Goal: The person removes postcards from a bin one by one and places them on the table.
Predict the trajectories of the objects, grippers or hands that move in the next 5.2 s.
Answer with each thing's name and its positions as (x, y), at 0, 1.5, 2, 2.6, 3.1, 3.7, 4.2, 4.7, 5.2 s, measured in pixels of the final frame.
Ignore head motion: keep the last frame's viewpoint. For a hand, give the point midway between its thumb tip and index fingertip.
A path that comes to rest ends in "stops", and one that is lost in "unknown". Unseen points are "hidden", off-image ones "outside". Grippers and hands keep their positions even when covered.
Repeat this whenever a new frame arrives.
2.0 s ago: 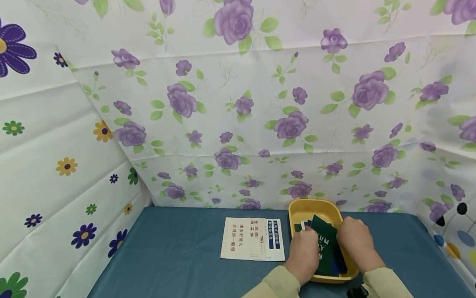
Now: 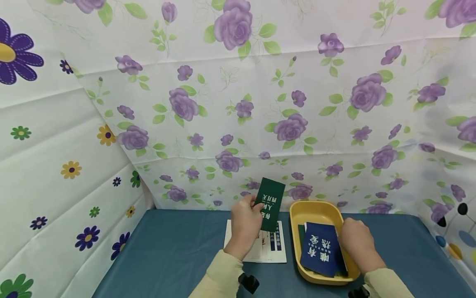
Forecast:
green postcard with three lines of white text: (269, 204) (226, 233) stops
blue postcard reading 唯有热爱: (320, 248) (320, 248) (320, 248) (320, 248) (320, 248) (320, 248) (325, 239) stops
left hand: (258, 199) (217, 225) (215, 234) (216, 236) (233, 211) (290, 211) (317, 228) (316, 235) (316, 243)

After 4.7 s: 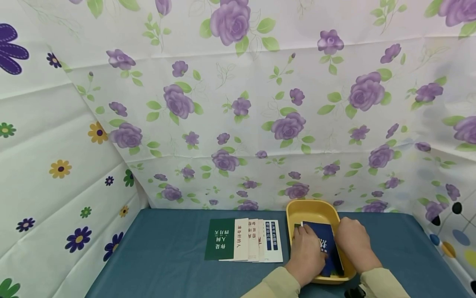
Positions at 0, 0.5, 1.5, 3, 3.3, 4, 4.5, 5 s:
blue postcard reading 唯有热爱: (323, 244) (323, 244) (320, 244) (243, 207) (221, 211) (209, 233) (210, 237) (210, 238)
left hand: (312, 235) (313, 242) (307, 239) (233, 203) (212, 207) (200, 228) (201, 235) (202, 232)

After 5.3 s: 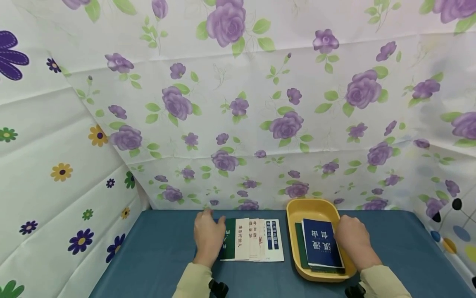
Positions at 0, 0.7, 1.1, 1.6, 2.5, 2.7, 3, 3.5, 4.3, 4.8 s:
blue postcard reading 浪漫自由: (321, 243) (321, 243) (321, 243) (323, 241) (321, 241) (321, 240) (321, 240) (322, 241) (321, 231) (306, 213)
left hand: (217, 212) (279, 206) (298, 218) (309, 230) (313, 244) (310, 243) (313, 241) (308, 241) (306, 233) (289, 214)

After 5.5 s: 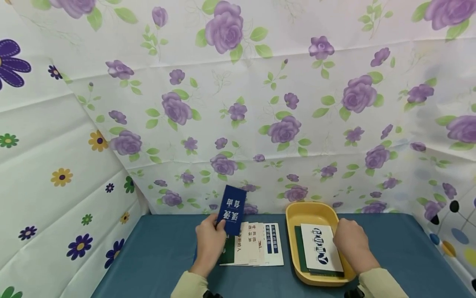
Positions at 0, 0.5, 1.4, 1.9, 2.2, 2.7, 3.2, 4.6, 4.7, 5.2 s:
blue postcard reading 浪漫自由: (231, 210) (203, 231) (205, 238) stops
white postcard with blue circled characters: (321, 247) (321, 247) (321, 247) (321, 247) (321, 247) (325, 246) (323, 246) (322, 245) (322, 242) (320, 237)
left hand: (222, 216) (191, 234) (192, 243) (228, 216) (278, 219) (313, 234) (313, 242) (310, 242) (310, 241) (308, 235)

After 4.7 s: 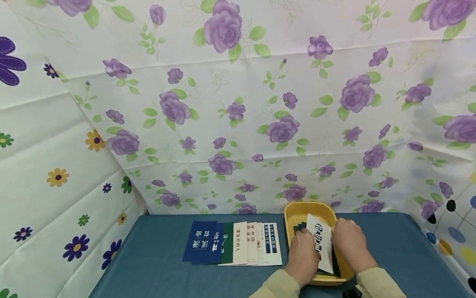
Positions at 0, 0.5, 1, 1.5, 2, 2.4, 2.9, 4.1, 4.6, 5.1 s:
white postcard with blue circled characters: (321, 242) (318, 236) (283, 219) (217, 218) (196, 231) (196, 239) (194, 242) (199, 242) stops
green postcard reading 心之所向: hidden (317, 246) (317, 246) (317, 246) (317, 246) (317, 246) (317, 246) (317, 246) (323, 237) (322, 238)
left hand: (309, 240) (306, 235) (268, 216) (203, 216) (183, 228) (184, 235) (183, 243) (269, 213) (314, 229) (314, 239)

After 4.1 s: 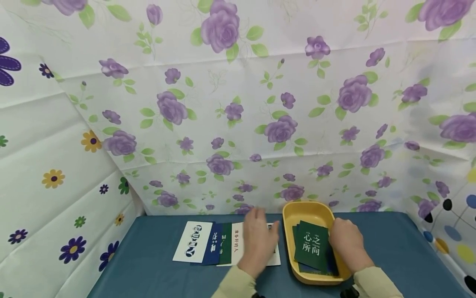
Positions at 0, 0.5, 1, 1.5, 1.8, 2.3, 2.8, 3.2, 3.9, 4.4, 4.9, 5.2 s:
green postcard reading 心之所向: (312, 244) (321, 237) (320, 237) (320, 237) (320, 238) (319, 246) (313, 238) (299, 228) (245, 213) (207, 220) (190, 236) (189, 238)
left hand: (268, 213) (313, 229) (312, 238) (309, 240) (305, 238) (306, 239) (299, 225) (284, 213) (232, 201) (195, 210) (180, 223) (179, 227)

